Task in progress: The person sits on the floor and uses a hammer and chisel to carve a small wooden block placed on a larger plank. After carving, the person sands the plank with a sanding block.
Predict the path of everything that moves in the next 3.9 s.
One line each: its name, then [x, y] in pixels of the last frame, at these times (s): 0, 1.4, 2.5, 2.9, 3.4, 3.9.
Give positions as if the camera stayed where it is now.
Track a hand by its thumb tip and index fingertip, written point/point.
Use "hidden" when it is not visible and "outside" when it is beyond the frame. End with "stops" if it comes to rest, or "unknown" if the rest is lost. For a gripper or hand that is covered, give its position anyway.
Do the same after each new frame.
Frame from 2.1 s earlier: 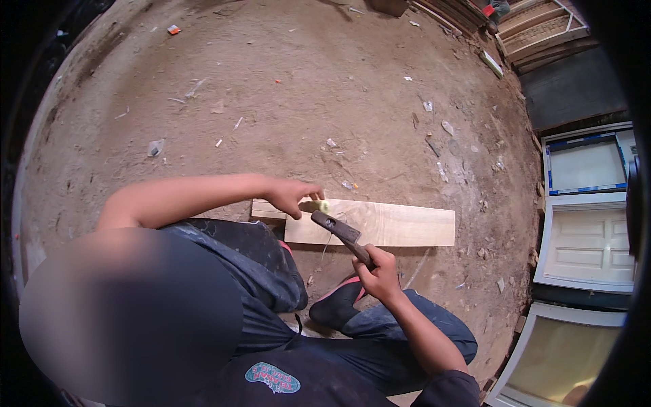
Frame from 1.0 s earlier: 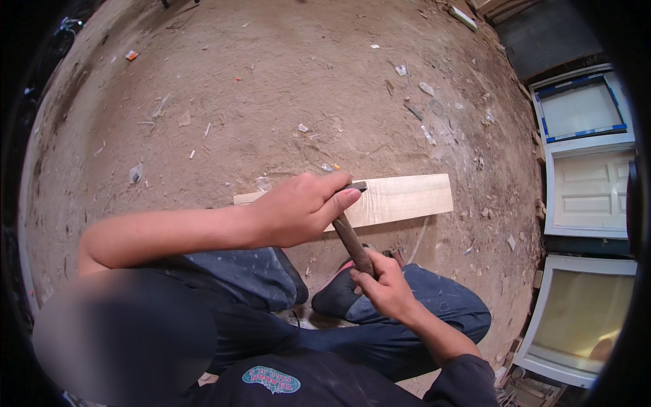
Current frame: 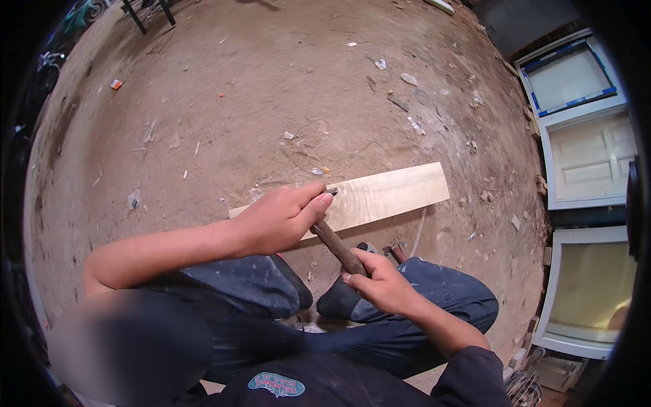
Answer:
wooden-handled hammer: [329, 237] [334, 241] [334, 280] [353, 289] [361, 275] [370, 231]
left hand: [331, 199]/[315, 206] [322, 218]/[329, 214] [365, 227]/[362, 261] [382, 233]/[372, 266] [352, 196]/[353, 234] [295, 168]/[292, 165]
right hand: [343, 277]/[345, 273] [356, 286]/[360, 290] [345, 291]/[342, 309] [361, 293]/[358, 314] [339, 253]/[342, 270] [350, 204]/[347, 218]

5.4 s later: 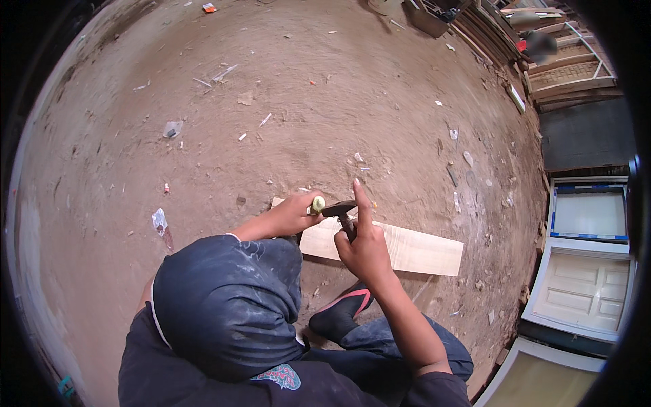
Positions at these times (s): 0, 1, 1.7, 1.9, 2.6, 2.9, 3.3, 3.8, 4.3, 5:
wooden-handled hammer: [345, 219] [336, 209] [342, 215] [340, 215] [342, 211] [336, 215] [337, 214] [347, 216] [369, 218] [341, 210]
right hand: [345, 235]/[363, 181] [336, 226]/[347, 184] [344, 235]/[351, 187] [344, 237]/[350, 185] [343, 233]/[356, 184] [342, 236]/[349, 192] [341, 235]/[350, 188] [346, 237]/[364, 190] [358, 236]/[382, 193] [348, 232]/[355, 187]

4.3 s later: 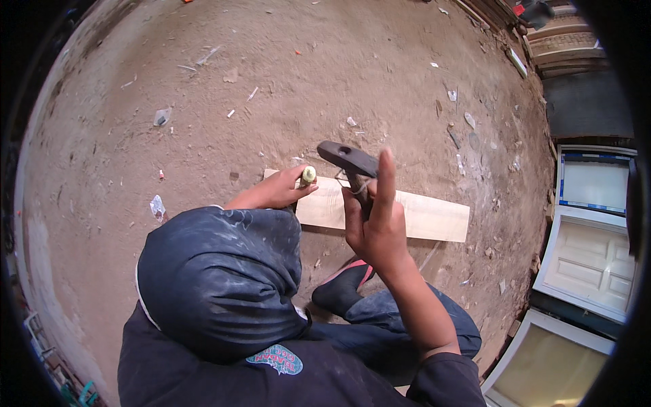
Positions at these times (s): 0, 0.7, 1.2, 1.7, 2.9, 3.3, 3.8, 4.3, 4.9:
wooden-handled hammer: [355, 177] [327, 173] [338, 176] [358, 181] [328, 185] [350, 178] [440, 232] [423, 204] [441, 205]
left hand: [316, 187]/[312, 179] [318, 189]/[310, 180] [316, 187]/[311, 178] [318, 188]/[311, 179] [315, 190]/[311, 177] [313, 187]/[316, 165] [458, 213]/[429, 182] [434, 158]/[418, 155] [460, 154]/[441, 154]
right hand: [347, 198]/[364, 148] [337, 196]/[338, 146] [338, 198]/[355, 148] [346, 196]/[361, 150] [333, 207]/[348, 152] [349, 198]/[379, 147] [426, 249]/[419, 240] [440, 245]/[423, 244] [454, 244]/[441, 248]

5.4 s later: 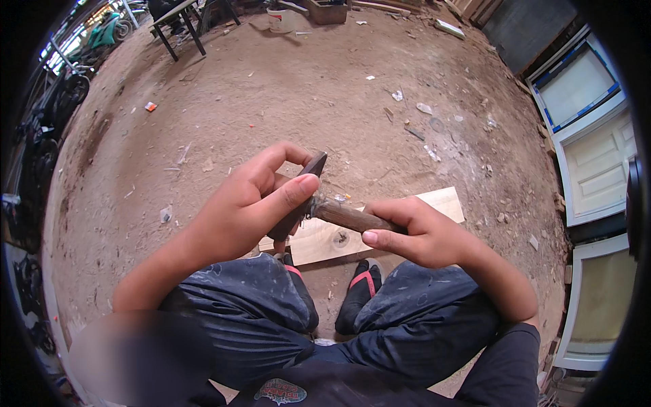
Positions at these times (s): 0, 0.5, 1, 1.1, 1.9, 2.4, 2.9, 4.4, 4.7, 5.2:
wooden-handled hammer: [332, 212] [387, 245] [390, 252] [390, 254] [393, 265] [396, 262] [323, 239] [354, 292] [338, 270] [322, 249]
left hand: [312, 178]/[315, 172] [328, 298]/[362, 240] [331, 302]/[365, 247] [332, 304]/[365, 249] [338, 308]/[379, 265] [339, 298]/[383, 248] [283, 140]/[355, 165] [333, 242]/[360, 273] [331, 188]/[336, 254] [318, 146]/[292, 217]
right hand: [365, 238]/[376, 237] [384, 255]/[383, 238] [393, 248]/[404, 229] [395, 247]/[405, 229] [397, 246]/[413, 223] [396, 248]/[406, 226] [365, 256]/[379, 240] [368, 313]/[379, 289] [356, 294]/[373, 281] [362, 293]/[373, 291]

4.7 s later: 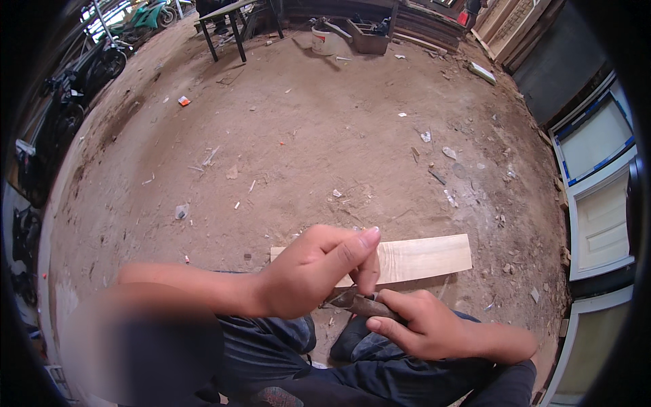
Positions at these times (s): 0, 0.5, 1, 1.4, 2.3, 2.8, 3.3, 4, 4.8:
wooden-handled hammer: [358, 303] [346, 283] [329, 258] [329, 247] [336, 256] [342, 261] [324, 258] [327, 247] [325, 251]
chisel with yellow-green handle: [295, 247] [295, 247] [295, 247] [299, 249] [298, 252] [300, 251] [293, 252] [281, 245] [284, 256]
left hand: [370, 232]/[361, 290] [363, 189]/[327, 250] [279, 203]/[285, 206] [306, 262]/[303, 238] [307, 259]/[306, 248] [308, 259]/[307, 248] [303, 262]/[304, 250] [290, 255]/[291, 248] [293, 264]/[295, 258]
right hand: [368, 326]/[384, 317] [373, 326]/[381, 325] [347, 285]/[362, 284] [339, 272]/[352, 273] [346, 281]/[356, 281] [340, 284]/[352, 285] [338, 283]/[349, 285] [336, 274]/[349, 283] [335, 276]/[346, 285]

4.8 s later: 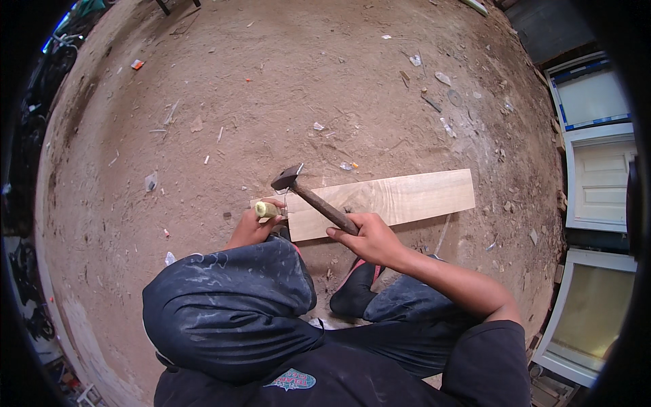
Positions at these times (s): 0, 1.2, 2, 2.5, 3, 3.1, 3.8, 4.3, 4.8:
wooden-handled hammer: [313, 200] [309, 224] [306, 229] [311, 226] [345, 218] [357, 221] [366, 240] [309, 312] [281, 292]
chisel with yellow-green handle: [267, 211] [274, 212] [278, 214] [274, 218] [268, 220] [261, 215] [296, 215] [303, 335] [303, 335]
left hand: [279, 217]/[280, 209] [283, 222]/[287, 210] [287, 226]/[287, 209] [291, 227]/[290, 213] [284, 225]/[281, 207] [278, 218]/[274, 209] [304, 202]/[307, 187] [143, 401]/[258, 242] [129, 231]/[205, 237]
right hand: [330, 231]/[343, 238] [334, 248]/[350, 240] [336, 249]/[353, 243] [338, 247]/[355, 239] [369, 248]/[381, 248] [381, 252]/[392, 253] [398, 282]/[398, 293] [395, 331]/[389, 296] [368, 312]/[368, 286]

